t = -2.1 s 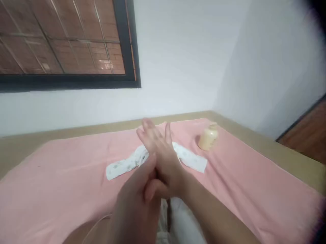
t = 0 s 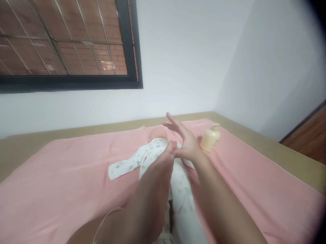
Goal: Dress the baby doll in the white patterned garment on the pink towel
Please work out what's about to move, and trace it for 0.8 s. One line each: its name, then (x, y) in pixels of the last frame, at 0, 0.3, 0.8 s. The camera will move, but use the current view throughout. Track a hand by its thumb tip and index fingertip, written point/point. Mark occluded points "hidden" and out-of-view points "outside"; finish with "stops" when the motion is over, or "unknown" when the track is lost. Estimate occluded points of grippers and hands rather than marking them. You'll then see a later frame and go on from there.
white patterned baby garment: (177, 186) (177, 186) (160, 179)
left hand: (170, 158)/(179, 144) (153, 135)/(170, 130) (152, 139)/(152, 143)
right hand: (165, 153)/(169, 115) (170, 138)/(173, 116) (161, 143)/(159, 130)

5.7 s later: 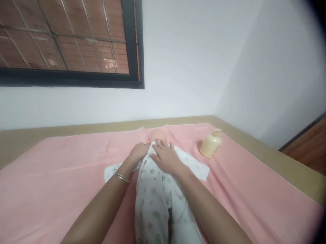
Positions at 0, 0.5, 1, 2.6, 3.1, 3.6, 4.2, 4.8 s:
white patterned baby garment: (160, 186) (160, 185) (159, 186) (160, 182) (160, 173) (160, 171) (160, 172) (159, 167)
right hand: (152, 154)/(151, 147) (151, 155)/(154, 144) (142, 167)/(145, 154) (157, 151)/(160, 150) (158, 144)/(162, 152) (161, 145)/(163, 153) (159, 144)/(163, 151) (157, 145)/(161, 153)

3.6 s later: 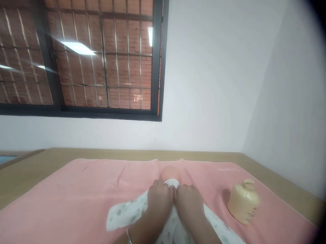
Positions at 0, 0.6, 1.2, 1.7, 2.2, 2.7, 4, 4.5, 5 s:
white patterned baby garment: (173, 227) (173, 228) (172, 220) (172, 222) (173, 225) (173, 227) (171, 225) stops

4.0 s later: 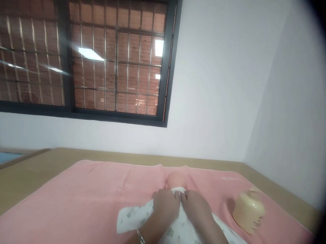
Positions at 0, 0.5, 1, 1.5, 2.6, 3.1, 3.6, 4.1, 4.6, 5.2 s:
white patterned baby garment: (181, 229) (180, 228) (179, 229) (179, 229) (182, 230) (181, 231) (181, 231) (181, 234) (184, 241) outside

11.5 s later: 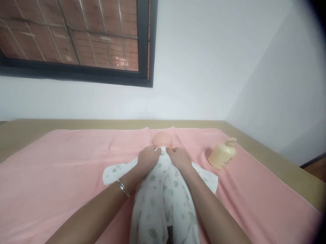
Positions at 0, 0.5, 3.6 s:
white patterned baby garment: (165, 192) (162, 188) (163, 177)

